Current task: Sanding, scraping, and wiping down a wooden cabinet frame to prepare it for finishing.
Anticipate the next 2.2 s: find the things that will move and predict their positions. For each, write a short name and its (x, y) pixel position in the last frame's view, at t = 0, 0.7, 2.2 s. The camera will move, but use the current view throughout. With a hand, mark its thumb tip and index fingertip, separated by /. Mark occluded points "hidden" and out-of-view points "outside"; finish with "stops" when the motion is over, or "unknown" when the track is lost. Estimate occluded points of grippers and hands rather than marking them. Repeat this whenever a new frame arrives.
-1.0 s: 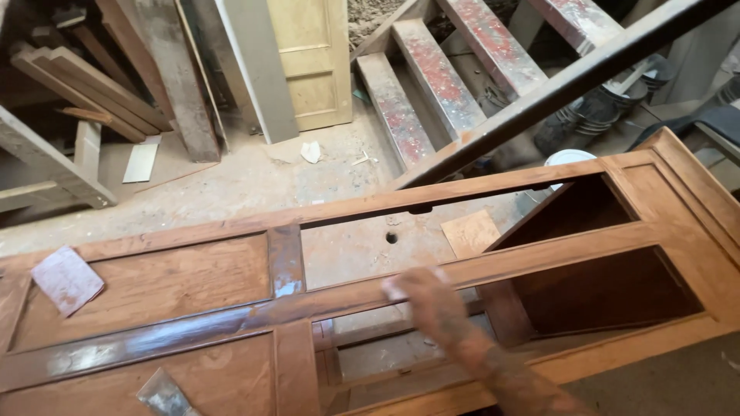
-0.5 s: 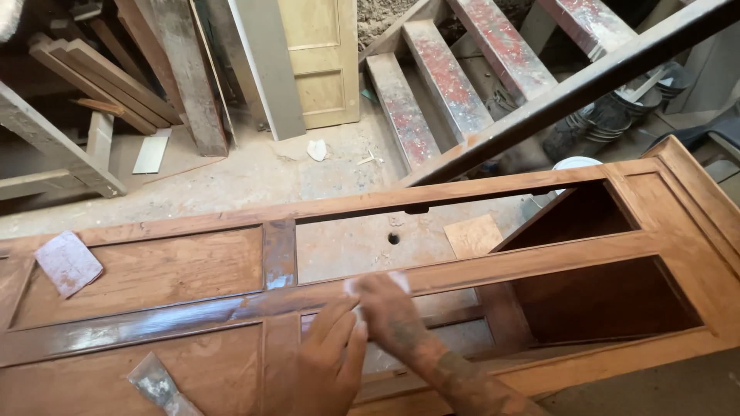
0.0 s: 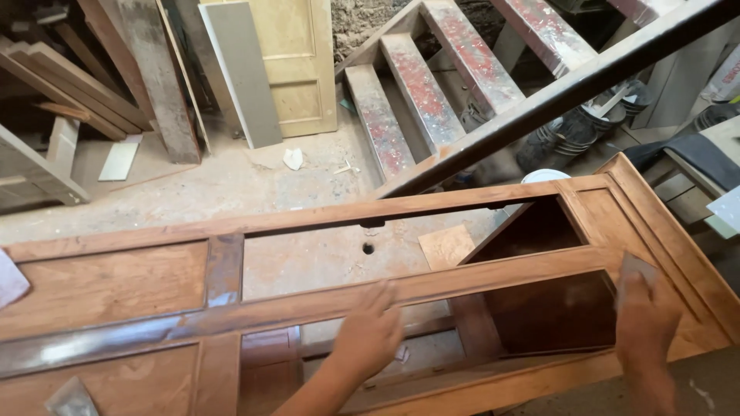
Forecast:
small folded piece of sandpaper: (637, 275) (424, 272) (406, 281)
left hand: (401, 322)/(394, 320) (269, 379)/(258, 381) (279, 391)/(277, 396)
right hand: (635, 276)/(623, 271) (441, 271)/(424, 270) (406, 278)/(401, 281)

